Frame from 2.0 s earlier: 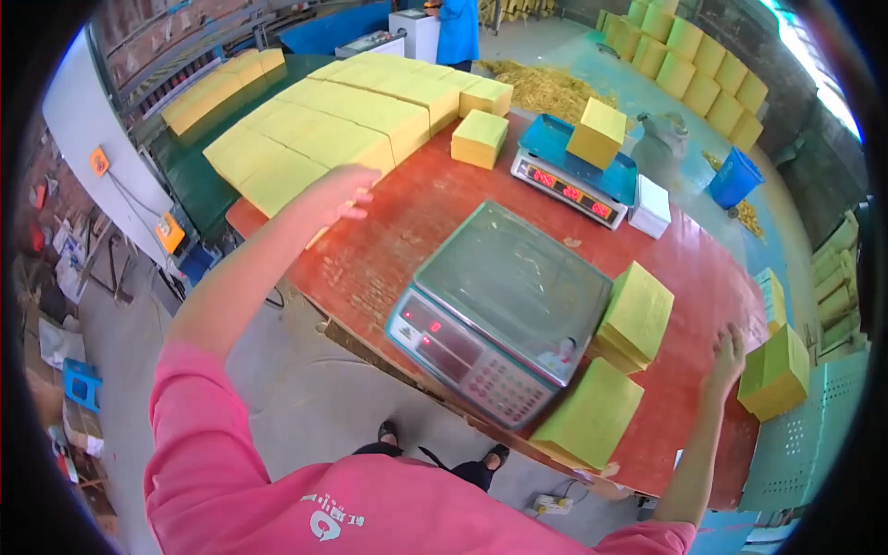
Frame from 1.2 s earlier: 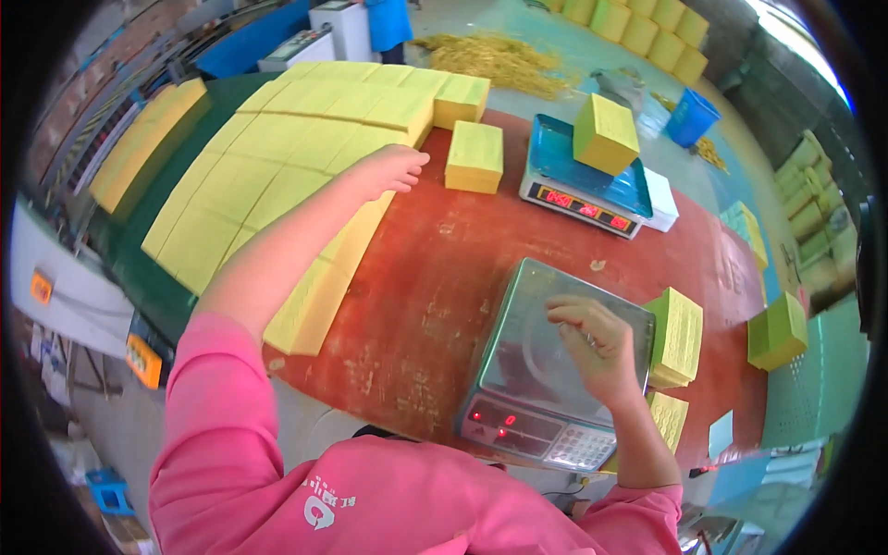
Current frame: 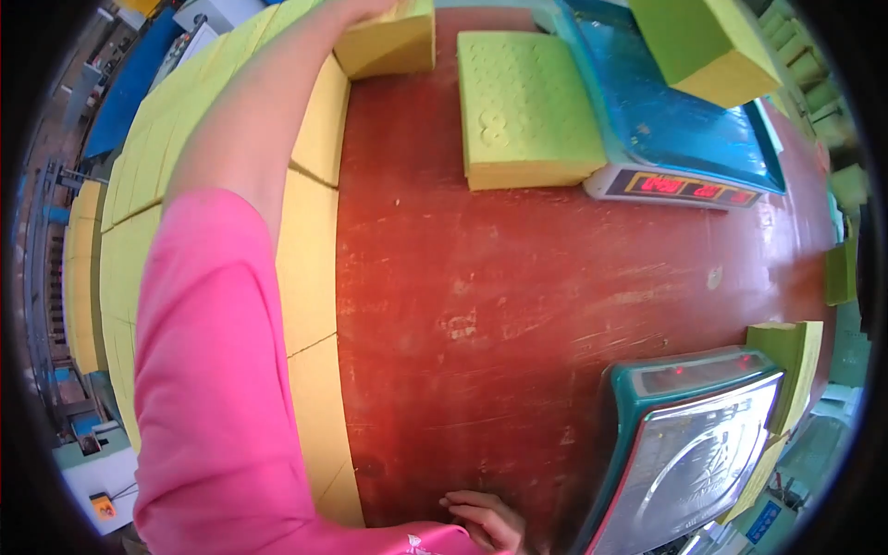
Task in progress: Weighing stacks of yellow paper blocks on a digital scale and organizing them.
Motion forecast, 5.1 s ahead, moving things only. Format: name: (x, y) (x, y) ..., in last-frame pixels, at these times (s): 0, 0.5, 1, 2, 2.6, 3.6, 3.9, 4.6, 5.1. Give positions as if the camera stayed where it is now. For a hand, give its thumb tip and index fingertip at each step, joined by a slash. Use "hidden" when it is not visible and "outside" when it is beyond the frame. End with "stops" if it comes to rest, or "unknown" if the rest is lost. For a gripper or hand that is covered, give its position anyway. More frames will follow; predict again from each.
yellow paper stack with ragged top: (388, 37) (391, 69) (408, 354) outside (703, 542) (730, 523) (712, 504) (697, 497) (697, 497)
left hand: outside (419, 21)/(400, 8) (420, 279)/(381, 221) outside (663, 497)/(699, 463) outside/(757, 545) (680, 542)/(728, 511) (790, 350)/(772, 314) (807, 343)/(794, 331)
right hand: (463, 519)/(455, 508) (466, 510)/(453, 505) (443, 520)/(438, 513) outside outside/(753, 551) (735, 502)/(762, 460) (729, 512)/(759, 471) (792, 369)/(785, 348) (792, 373)/(786, 358)

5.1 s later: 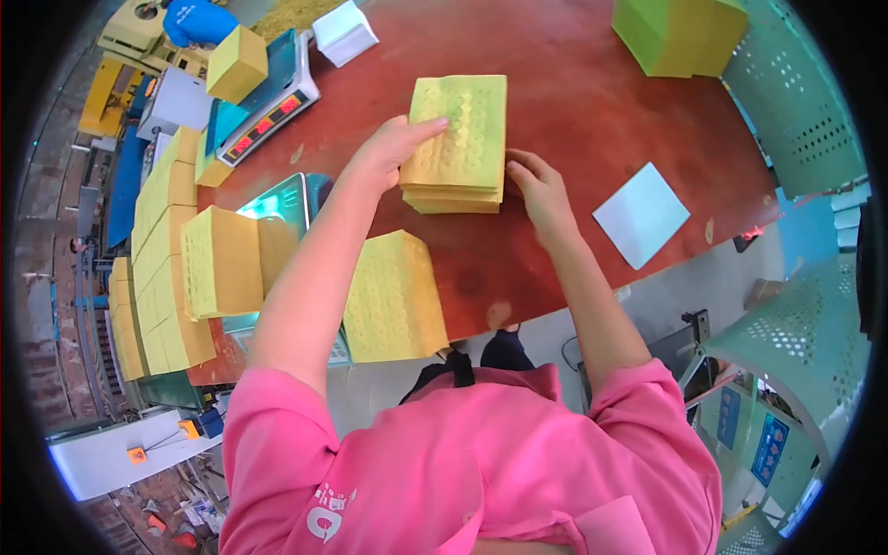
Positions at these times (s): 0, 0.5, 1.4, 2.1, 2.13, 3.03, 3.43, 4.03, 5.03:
thick embossed yellow paper stack: (455, 143) (524, 252) (511, 147) (526, 148) (521, 148) (506, 132) (505, 131) (525, 139) (567, 112)
left hand: (440, 121)/(442, 124) (521, 236)/(524, 216) (462, 148)/(468, 136) (489, 129)/(476, 138) (473, 123)/(465, 133) (484, 181)/(439, 102) (423, 108)/(451, 101) (468, 126)/(468, 116) (551, 214)/(547, 93)
right hand: (509, 168)/(501, 158) (565, 308)/(542, 304) (561, 154)/(571, 155) (572, 136)/(562, 137) (570, 136)/(561, 137) (542, 183)/(561, 116) (540, 185)/(565, 118) (573, 116)/(557, 133) (601, 153)/(571, 144)

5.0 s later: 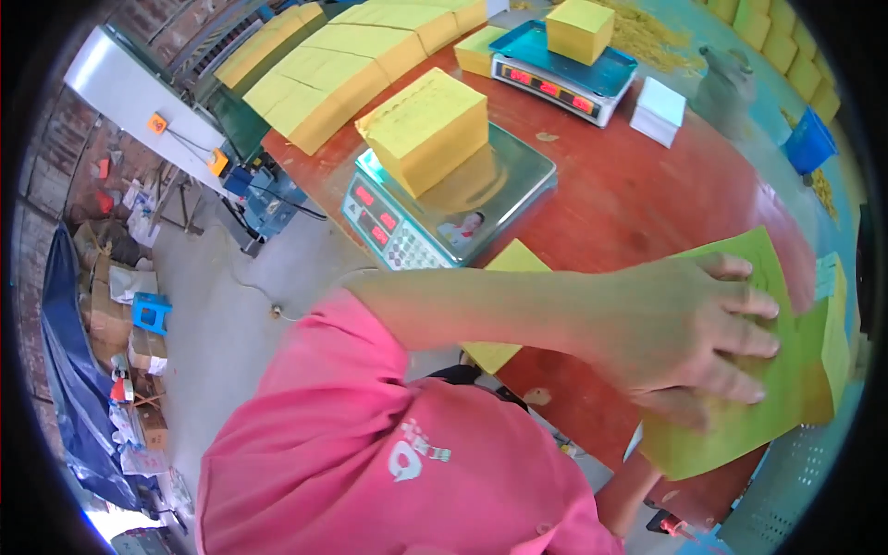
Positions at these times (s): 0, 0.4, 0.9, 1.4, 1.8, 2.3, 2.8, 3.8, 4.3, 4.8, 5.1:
thick embossed yellow paper stack: (721, 361) (622, 318) (343, 183) (364, 62) (370, 79) (356, 83) (386, 82) (366, 118) stops
left hand: (698, 419)/(750, 376) (556, 295)/(558, 229) (321, 166)/(401, 165) (373, 14)/(421, 34) (381, 37)/(428, 59) (382, 41)/(433, 72) (409, 42)/(450, 72) (379, 60)/(408, 59) (350, 56)/(380, 58) (352, 40)/(391, 40) (349, 25)/(410, 28)
right hand: (699, 392)/(692, 366) (643, 351)/(636, 314) (483, 261)/(491, 229) (482, 91)/(488, 74) (458, 108)/(470, 96) (452, 116)/(461, 114) (473, 126)/(491, 117) (519, 131)/(541, 121) (495, 135)/(524, 118) (495, 120)/(533, 106) (518, 79)/(555, 78)

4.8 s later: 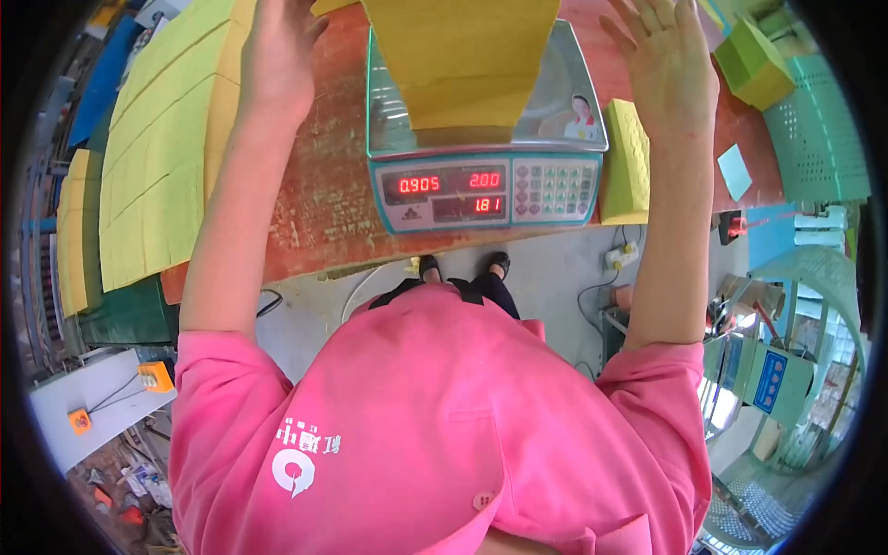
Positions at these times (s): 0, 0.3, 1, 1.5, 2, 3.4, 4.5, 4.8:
thick embossed yellow paper stack: (462, 37) (462, 37) outside outside outside (489, 16) (454, 23) outside
left hand: outside outside outside outside (197, 96)/(211, 81) outside outside outside
right hand: (696, 11)/outside outside outside outside (640, 220)/(629, 197) (440, 86)/(429, 93) (537, 324)/(535, 307) (549, 257)/(540, 235)

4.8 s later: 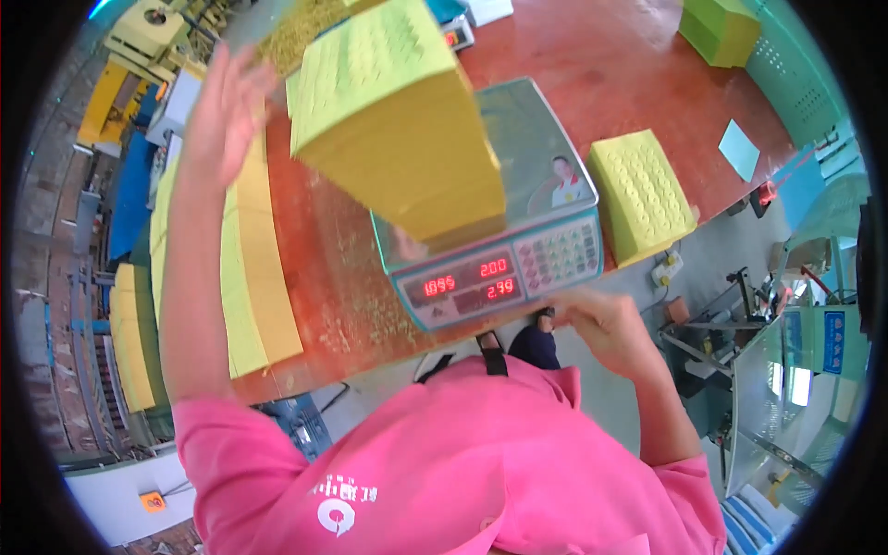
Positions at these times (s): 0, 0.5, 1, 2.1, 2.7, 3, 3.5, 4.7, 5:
yellow paper stack with ragged top: (451, 211) (449, 212) (477, 201) (712, 58) (681, 81) (698, 46) (680, 64) (688, 62) (689, 64)
thick embossed yellow paper stack: (388, 104) (367, 120) (374, 160) (649, 39) (625, 79) (646, 41) (623, 61) (632, 56) (634, 56)
left hand: (215, 56)/(254, 56) (315, 70)/(347, 86) (304, 124)/(343, 131) (620, 41)/(608, 32) (600, 52)/(598, 66) (645, 38)/(620, 40) (614, 92)/(595, 56) (605, 22)/(607, 28) (610, 24)/(611, 29)
right hand: (565, 321)/(553, 302) (456, 89)/(442, 88) (516, 261)/(495, 266) (734, 56)/(725, 61) (700, 65)/(684, 77) (718, 53)/(701, 37) (703, 96)/(696, 63) (660, 23)/(655, 27) (656, 21)/(650, 25)

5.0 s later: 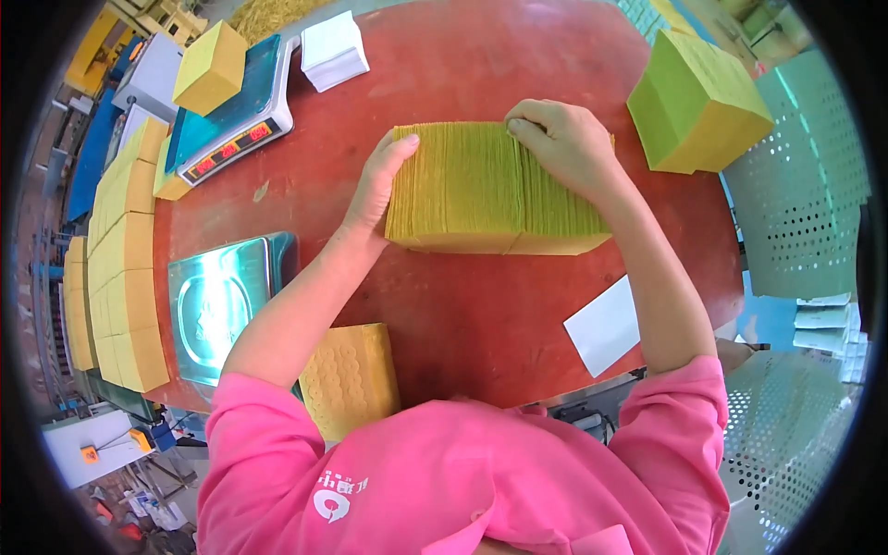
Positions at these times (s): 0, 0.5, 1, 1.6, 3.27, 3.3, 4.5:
yellow paper stack with ragged top: (562, 203) (564, 203) (569, 203) (571, 190) (547, 243) (548, 241) (556, 183)
thick embossed yellow paper stack: (454, 186) (454, 189) (462, 189) (451, 186) (438, 239) (438, 238) (431, 178)
left hand: (414, 139)/(429, 139) (412, 141)/(428, 141) (417, 145)/(432, 143) (361, 149)/(394, 143) (387, 225)/(402, 236) (388, 224)/(402, 236) (392, 188)/(400, 165)
right hand: (522, 123)/(519, 125) (520, 143)/(516, 126) (530, 132)/(520, 129) (657, 123)/(655, 102) (585, 242)/(568, 256) (586, 242)/(569, 255) (481, 243)/(492, 149)

